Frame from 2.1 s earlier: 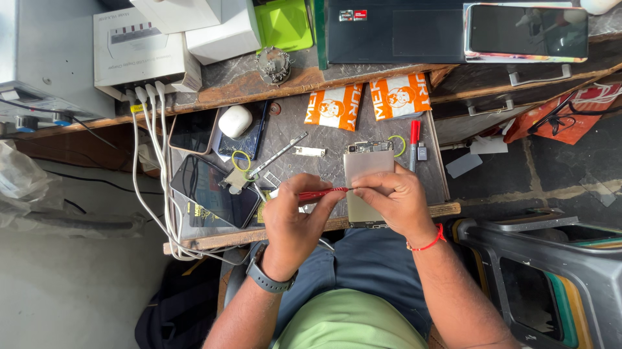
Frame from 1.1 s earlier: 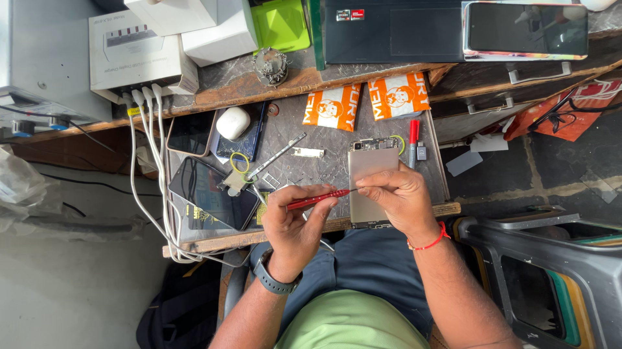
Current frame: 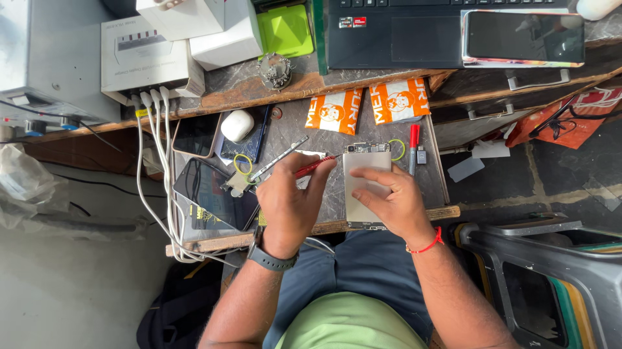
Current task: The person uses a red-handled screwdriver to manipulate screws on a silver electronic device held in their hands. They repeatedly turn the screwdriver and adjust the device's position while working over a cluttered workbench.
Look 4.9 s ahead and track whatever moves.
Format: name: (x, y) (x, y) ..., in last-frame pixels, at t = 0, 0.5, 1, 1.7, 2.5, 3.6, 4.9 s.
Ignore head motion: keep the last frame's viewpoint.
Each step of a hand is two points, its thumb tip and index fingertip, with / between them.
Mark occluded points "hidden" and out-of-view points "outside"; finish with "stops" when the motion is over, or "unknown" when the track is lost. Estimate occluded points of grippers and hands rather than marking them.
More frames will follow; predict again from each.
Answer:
red-handled precision screwdriver: (311, 168) (322, 164) hidden hidden hidden (291, 200) (305, 204)
left hand: (334, 164)/(306, 157) (341, 160)/(323, 155) (344, 165)/(346, 142) (349, 174)/(355, 146) (334, 172)/(351, 144) (303, 205)/(284, 182) (328, 207)/(304, 192)
right hand: (354, 194)/(353, 172) (355, 193)/(352, 171) (357, 193)/(354, 170) (356, 194)/(354, 171) (356, 194)/(352, 172) (351, 207)/(349, 191) (348, 207)/(346, 195)

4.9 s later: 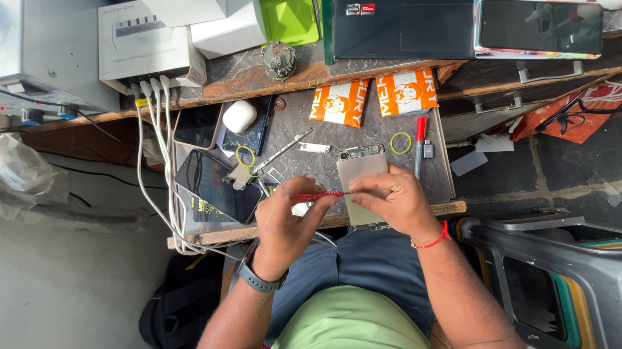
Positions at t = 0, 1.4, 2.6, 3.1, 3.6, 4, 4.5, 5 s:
red-handled precision screwdriver: (311, 196) hidden hidden (301, 143) (350, 190) (336, 147) (277, 185) (282, 186)
silver smartphone with exposed ends: (365, 187) (369, 192) (366, 192) (368, 184) (401, 163) (364, 201) (383, 176) (375, 185)
left hand: (335, 199)/(311, 183) (376, 173)/(394, 141) (375, 176)/(410, 140) (321, 151)/(296, 114) (366, 201)/(355, 197) (351, 155)/(347, 150) (292, 184)/(275, 163) (297, 185)/(276, 165)
right hand: (353, 199)/(353, 188) (354, 202)/(352, 186) (354, 201)/(351, 186) (362, 175)/(365, 141) (419, 155)/(430, 132) (378, 208)/(365, 171) (387, 172)/(401, 122) (364, 185)/(367, 179)

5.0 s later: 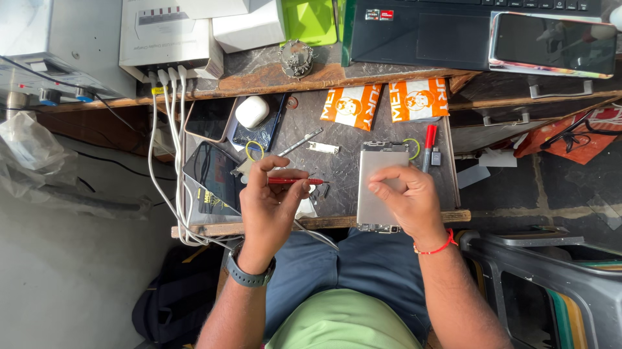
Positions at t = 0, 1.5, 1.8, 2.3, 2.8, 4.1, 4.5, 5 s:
red-handled precision screwdriver: (292, 181) (324, 193) (326, 199) (317, 173) (334, 167) (328, 188) (329, 190) (323, 180)
left hand: (306, 181)/(288, 160) (337, 196)/(323, 180) (346, 199)/(324, 190) (337, 172)/(316, 162) (346, 169)/(336, 160) (345, 189)/(329, 173) (347, 192)/(332, 177) (336, 179)/(315, 163)
right hand: (371, 187)/(374, 181) (366, 197)/(365, 189) (365, 197)/(364, 188) (358, 200)/(358, 181) (358, 198)/(358, 180) (368, 192)/(370, 184) (368, 194)/(369, 185) (365, 194)/(372, 161)

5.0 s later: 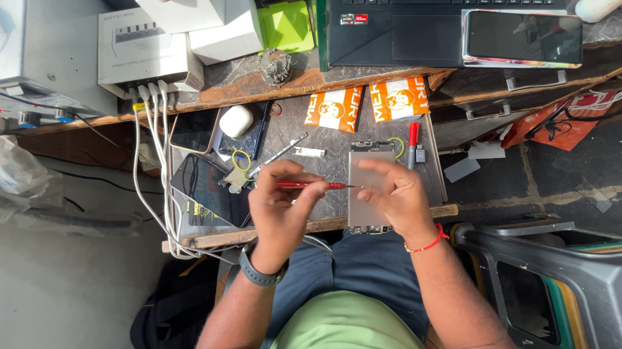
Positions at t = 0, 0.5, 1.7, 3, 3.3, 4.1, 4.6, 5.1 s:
red-handled precision screwdriver: (309, 185) (293, 186) (316, 179) hidden hidden hidden (275, 161) (305, 180)
silver smartphone with exposed ends: (372, 186) (427, 178) (357, 201) (357, 204) (358, 202) (356, 203) (357, 198) (332, 182)
left hand: (322, 183)/(299, 168) (301, 182)/(277, 167) (333, 175)/(317, 170) (331, 177)/(347, 151) (330, 179)/(343, 153) (332, 175)/(344, 145) (301, 168)/(277, 134) (327, 183)/(322, 155)
right hand: (354, 195)/(359, 162) (434, 149)/(385, 137) (346, 198)/(353, 161) (347, 199)/(351, 158) (348, 198)/(352, 158) (348, 198)/(350, 159) (353, 192)/(357, 153) (361, 166)/(372, 126)

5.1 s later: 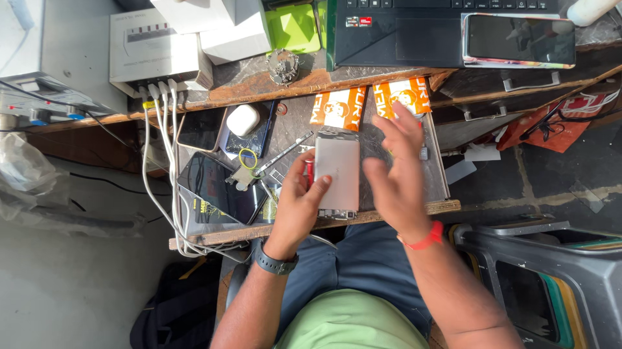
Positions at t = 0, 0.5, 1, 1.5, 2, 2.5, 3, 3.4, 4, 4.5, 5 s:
red-handled precision screwdriver: (309, 173) (309, 174) (308, 174) (307, 139) (308, 169) (301, 171) (300, 174) (304, 173) (316, 181) (323, 188) (313, 170)
silver smartphone with exposed ends: (336, 174) (336, 176) (334, 174) (333, 136) (333, 164) (381, 152) (379, 161) (368, 165) (368, 164) (369, 162) (364, 167)
left hand: (332, 175)/(326, 148) (329, 177)/(321, 151) (327, 181)/(320, 153) (326, 142)/(316, 114) (323, 173)/(317, 147) (306, 165)/(308, 166) (310, 174)/(297, 166) (313, 176)/(294, 164) (326, 184)/(307, 173) (333, 189)/(317, 183) (324, 169)/(304, 162)
right hand: (366, 155)/(376, 115) outside (467, 320)/(404, 280) (393, 282)/(350, 237) (339, 186)/(358, 132) (372, 165)/(379, 130) (375, 168)/(375, 138) (358, 181)/(357, 170) (360, 182)/(358, 174) (359, 180)/(358, 172) (355, 184)/(355, 175)

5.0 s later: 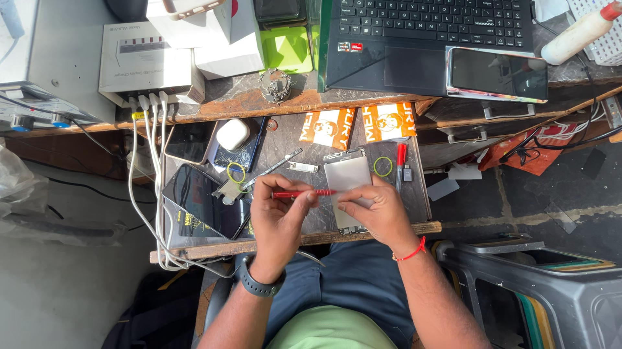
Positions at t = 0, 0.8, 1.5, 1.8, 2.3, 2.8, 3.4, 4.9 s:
red-handled precision screwdriver: (299, 194) (318, 171) hidden hidden hidden hidden (312, 173) (332, 175)
left hand: (311, 193)/(291, 185) (329, 172)/(318, 167) (332, 171)/(344, 142) (334, 175)/(346, 145) (333, 175)/(342, 144) (334, 177)/(354, 138) (325, 178)/(314, 134) (342, 177)/(329, 150)

